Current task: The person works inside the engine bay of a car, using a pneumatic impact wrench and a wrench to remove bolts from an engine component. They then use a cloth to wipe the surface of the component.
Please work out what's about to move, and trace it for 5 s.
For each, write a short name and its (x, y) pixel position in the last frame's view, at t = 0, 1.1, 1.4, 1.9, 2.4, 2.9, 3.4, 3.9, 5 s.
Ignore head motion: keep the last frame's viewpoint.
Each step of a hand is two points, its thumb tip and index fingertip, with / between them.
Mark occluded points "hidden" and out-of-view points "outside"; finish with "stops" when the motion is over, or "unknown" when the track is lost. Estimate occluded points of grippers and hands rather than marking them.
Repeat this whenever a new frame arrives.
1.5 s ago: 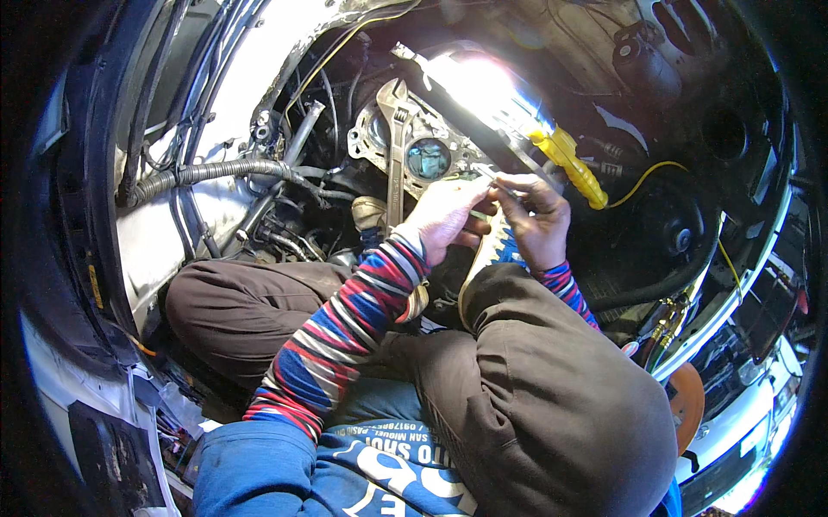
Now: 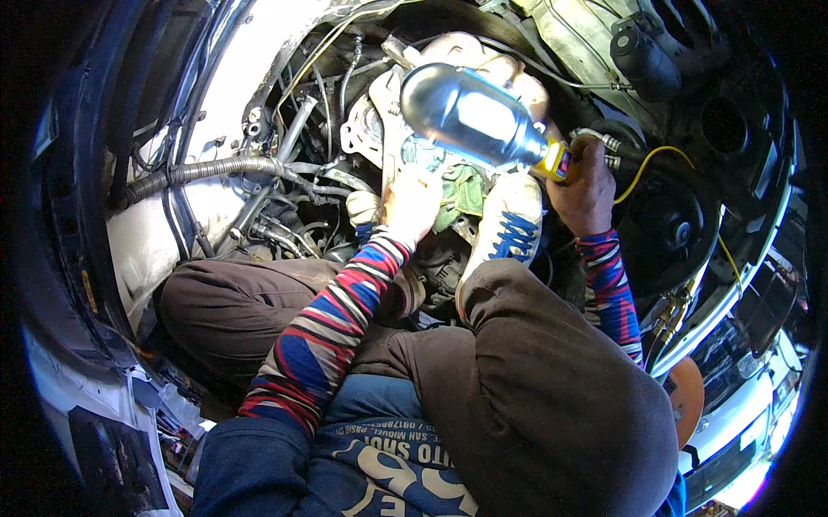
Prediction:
work light with yellow handle: (492, 127) (470, 114) (470, 114) (464, 139) (440, 183) outside stops
short metal extractor bit: hidden hidden hidden hidden (383, 229) (97, 222) hidden hidden hidden
left hand: (436, 177)/(427, 179) (434, 212)/(427, 210) (426, 217)/(420, 215) (411, 233)/(412, 221) (373, 244)/(366, 230) (101, 210)/(96, 208) (100, 112)/(95, 113) unknown
right hand: (547, 165)/(570, 137) (544, 138)/(549, 111) (559, 147)/(566, 108) (554, 167)/(564, 118) (587, 178)/(619, 140) (710, 350)/(688, 277) unknown

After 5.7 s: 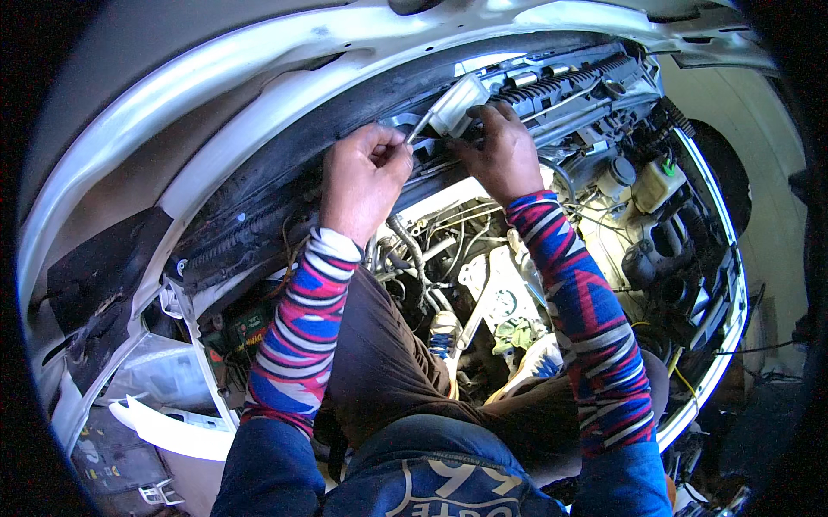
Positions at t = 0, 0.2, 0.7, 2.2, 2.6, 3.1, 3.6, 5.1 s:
longer metal extractor bit: (419, 127) (432, 138) (467, 188) (479, 266) (530, 190) (514, 233) (509, 235) (426, 218)
left hand: (406, 141)/(403, 142) (417, 160)/(412, 159) (456, 204)/(448, 197) (473, 274)/(479, 289) (520, 205)/(515, 215) (507, 238)/(499, 236) (502, 238)/(494, 239) (417, 220)/(415, 217)
right hand: (459, 137)/(474, 109) (466, 141)/(479, 110) (493, 178)/(480, 178) (688, 299)/(685, 272) (595, 399)/(583, 394) (565, 399)/(557, 396) (555, 402)/(549, 401) (692, 350)/(687, 317)

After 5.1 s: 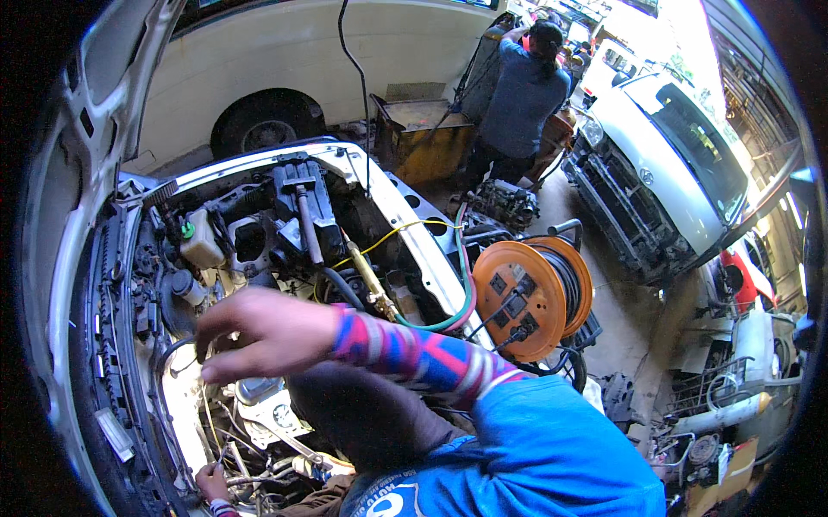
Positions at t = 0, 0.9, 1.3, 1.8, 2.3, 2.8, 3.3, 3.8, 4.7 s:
longer metal extractor bit: (217, 459) hidden hidden hidden hidden hidden hidden (236, 454) (237, 455)
left hand: (218, 467)/(217, 467) (231, 463)/(235, 468) (241, 466)/(246, 474) (243, 465)/(247, 473) (249, 470)/(250, 473) stops
right hand: (218, 380)/(214, 357) (220, 386)/(231, 369) (212, 385)/(230, 373) (218, 375)/(234, 360) (210, 369)/(222, 354) (201, 373)/(211, 357) (203, 378)/(213, 361) (214, 381)/(223, 364) (220, 378)/(228, 361)

